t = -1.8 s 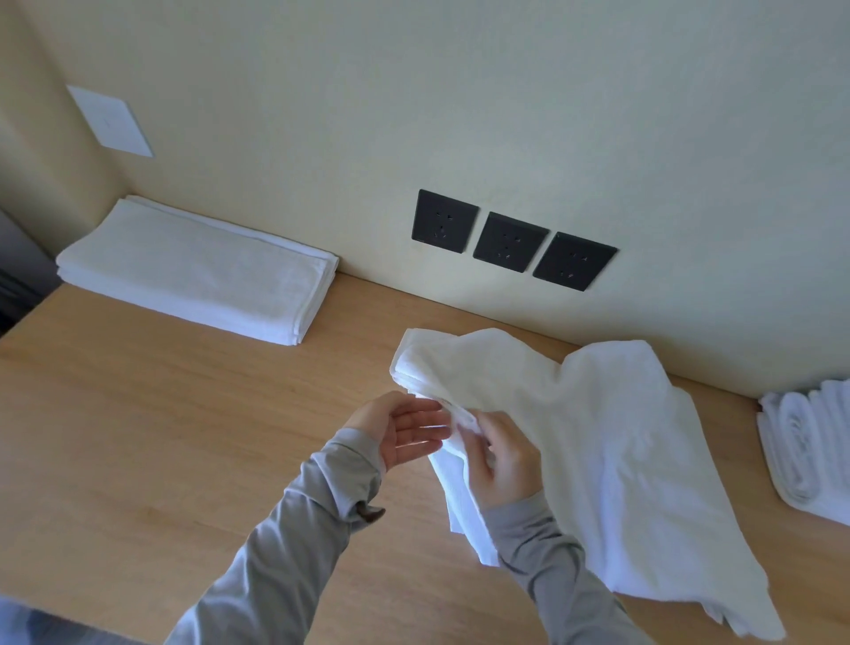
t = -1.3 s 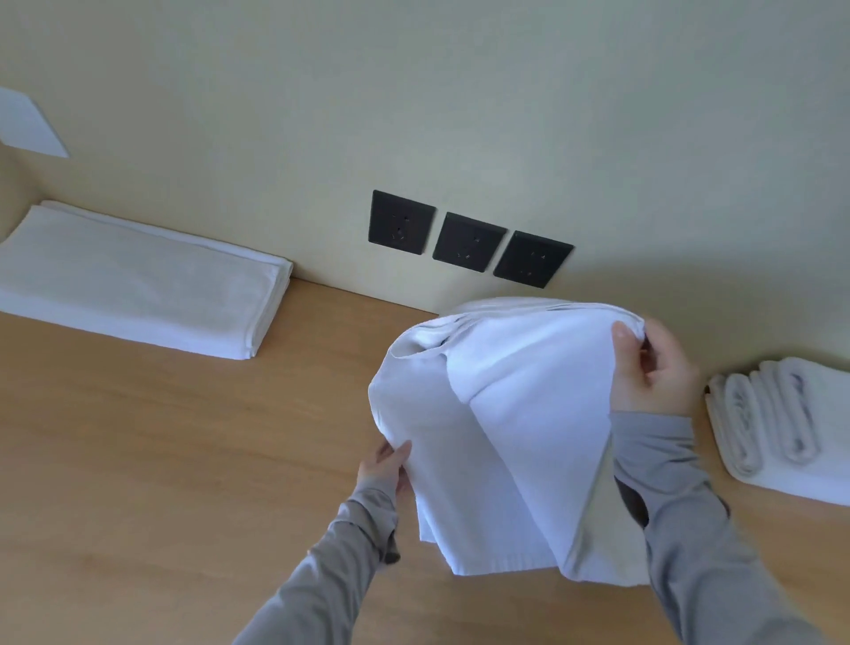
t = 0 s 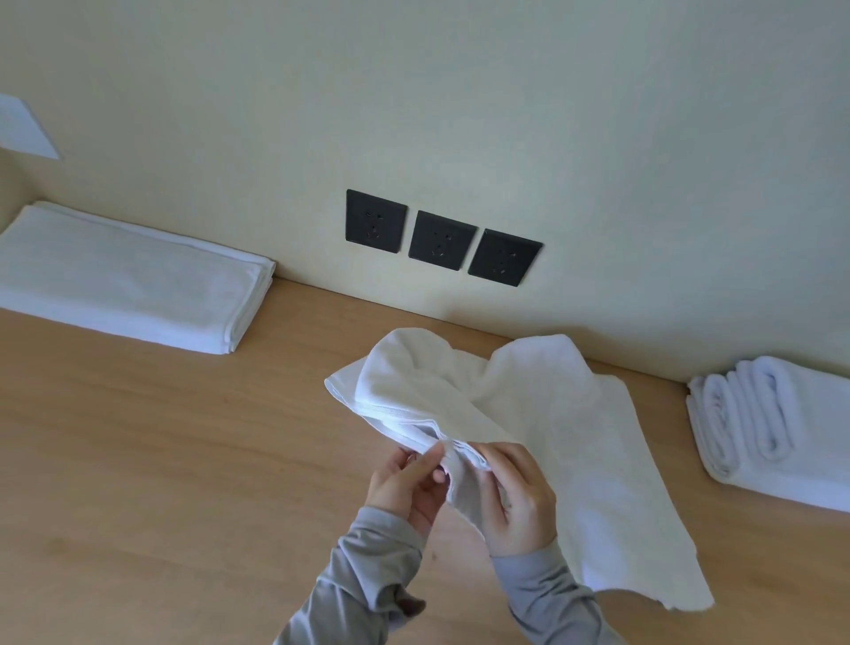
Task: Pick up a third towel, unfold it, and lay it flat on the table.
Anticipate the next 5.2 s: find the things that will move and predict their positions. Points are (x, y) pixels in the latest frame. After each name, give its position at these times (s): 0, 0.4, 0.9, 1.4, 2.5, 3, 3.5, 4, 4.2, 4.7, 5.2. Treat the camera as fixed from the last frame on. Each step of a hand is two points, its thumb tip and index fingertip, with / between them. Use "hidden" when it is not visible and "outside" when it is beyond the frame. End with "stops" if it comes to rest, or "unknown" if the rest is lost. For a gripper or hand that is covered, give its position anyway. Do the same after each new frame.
white bath towel with embossed U Hotel logo: (551, 432) (558, 440) (563, 439) (558, 447) (409, 457) (395, 426) (379, 389) (360, 344) (425, 270) hidden hidden
left hand: (446, 449)/(446, 447) (479, 486)/(449, 469) (447, 470)/(445, 483) (477, 473)/(445, 477) (321, 500)/(307, 506) unknown
right hand: (492, 456)/(474, 445) (476, 458)/(463, 448) (484, 455)/(469, 437) (459, 489)/(454, 456) (285, 369)/(284, 364) unknown

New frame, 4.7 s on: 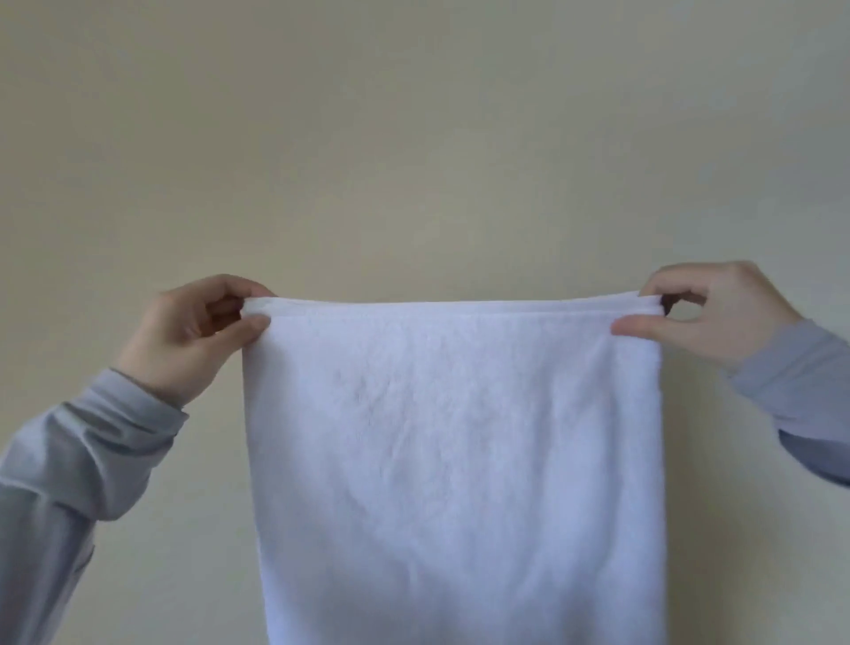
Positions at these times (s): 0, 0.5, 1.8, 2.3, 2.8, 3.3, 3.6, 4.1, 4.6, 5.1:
white bath towel with embossed U Hotel logo: (458, 532) (469, 533) (460, 582) (550, 599) (784, 583) outside outside outside outside outside
left hand: (262, 324)/(272, 313) (297, 324)/(310, 314) (290, 342)/(290, 330) (417, 359)/(407, 340) (747, 414)/(703, 398) outside outside outside outside outside
right hand: (610, 334)/(645, 329) (635, 337)/(665, 334) (655, 341)/(675, 322) (796, 355)/(822, 343) outside (599, 588)/(600, 583) outside outside outside outside

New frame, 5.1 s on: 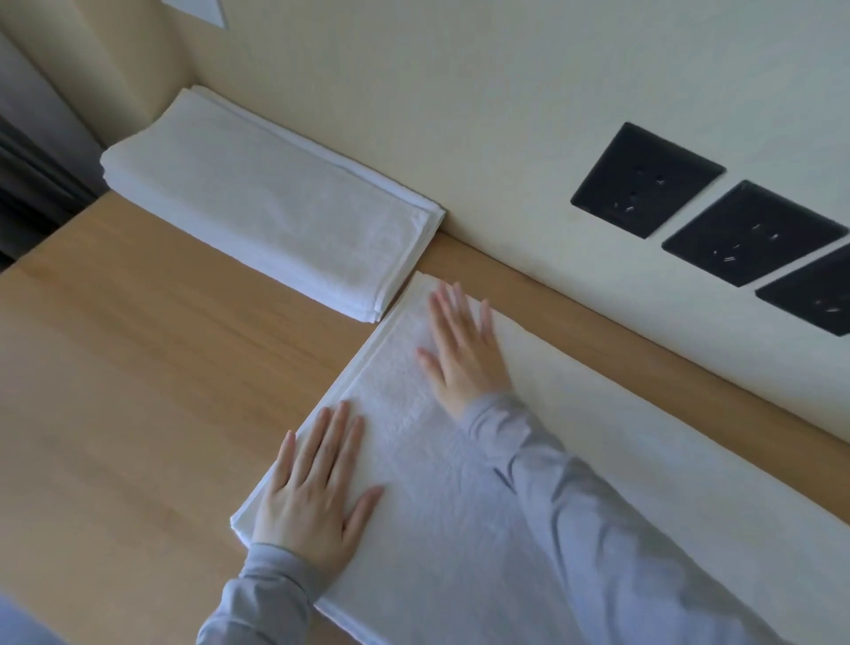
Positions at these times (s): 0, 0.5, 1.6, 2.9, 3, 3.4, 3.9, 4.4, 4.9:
white bath towel with embossed U Hotel logo: (624, 485) (624, 485) (624, 485) (631, 614) outside (657, 634) outside outside outside
left hand: (376, 477)/(352, 421) (376, 478)/(352, 417) (493, 512)/(466, 440) outside outside outside outside outside outside
right hand: (419, 345)/(434, 296) (607, 395)/(628, 361) (536, 575)/(555, 514) outside outside outside outside outside outside

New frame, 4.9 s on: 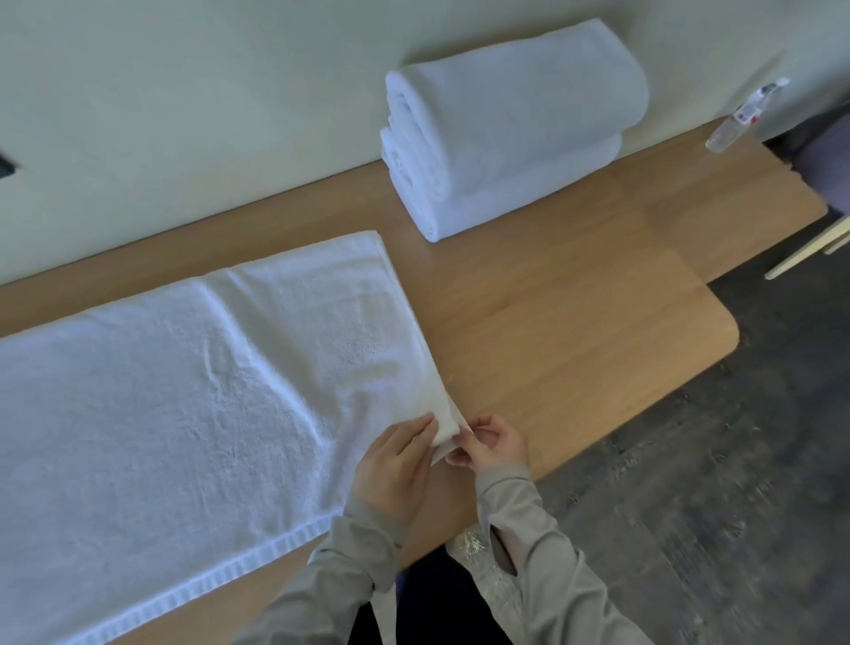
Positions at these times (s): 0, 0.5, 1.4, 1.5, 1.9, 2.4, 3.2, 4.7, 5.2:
white bath towel with embossed U Hotel logo: (113, 472) (95, 476) (22, 506) (16, 509) outside (4, 523) outside outside outside
left hand: (431, 443)/(434, 430) (437, 432)/(428, 423) (359, 395)/(359, 433) (321, 381)/(313, 431) (367, 402)/(376, 411) (383, 414)/(397, 416) (375, 415)/(377, 404) (212, 475)/(204, 450) (121, 491)/(85, 484)
right hand: (451, 430)/(463, 432) (440, 416)/(434, 421) (403, 416)/(408, 415) (419, 412)/(424, 414) (380, 404)/(383, 402) (391, 410)/(402, 415) (395, 405)/(401, 415) (382, 275)/(328, 247) (362, 254)/(344, 240)

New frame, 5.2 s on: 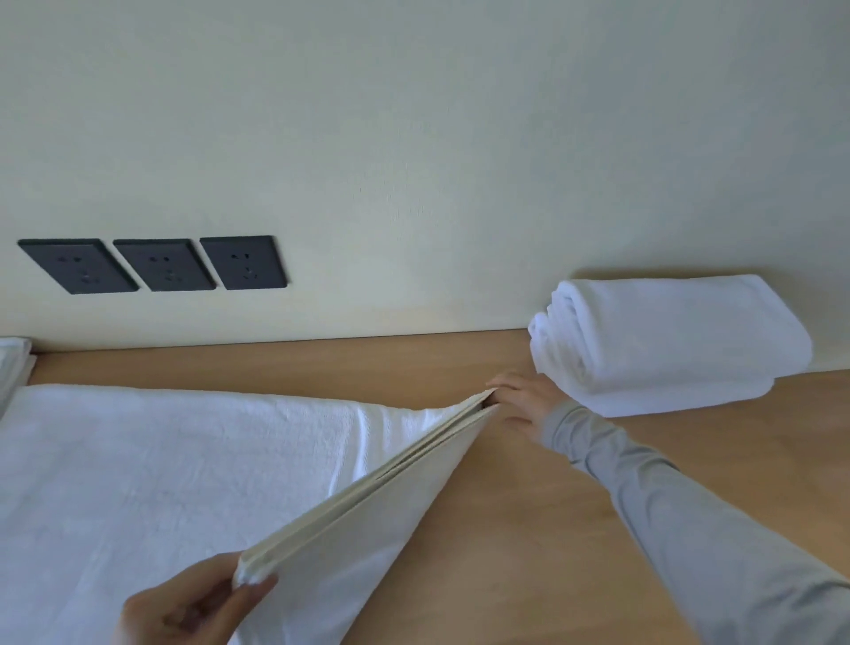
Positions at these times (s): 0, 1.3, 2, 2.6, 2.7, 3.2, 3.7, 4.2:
white bath towel with embossed U Hotel logo: (173, 519) outside outside outside hidden outside outside outside

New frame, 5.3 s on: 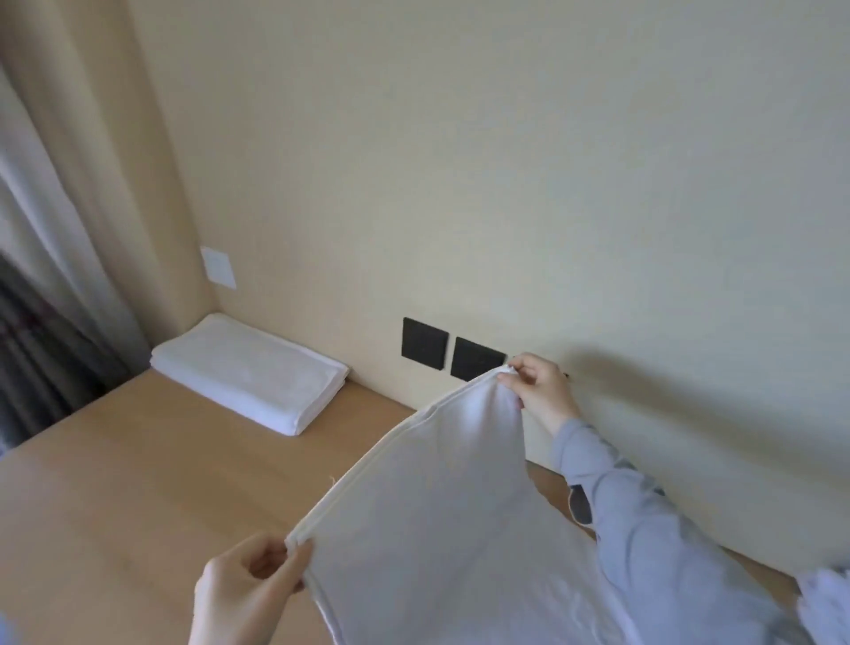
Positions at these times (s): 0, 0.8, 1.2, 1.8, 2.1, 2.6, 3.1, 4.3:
white bath towel with embossed U Hotel logo: (478, 565) (388, 581) (448, 639) (448, 639) (448, 639) (448, 639) (448, 639) outside
left hand: (314, 551)/(306, 569) (172, 571)/(179, 553) (275, 536)/(274, 514) (292, 531)/(280, 514) (297, 540)/(281, 508) (382, 614)/(364, 574) outside/(433, 598) outside
right hand: (502, 380)/(504, 378) (347, 416)/(346, 416) (292, 513)/(282, 486) (303, 553)/(303, 519) (456, 503)/(473, 482) (437, 625)/(445, 580) (598, 623)/(612, 587) outside

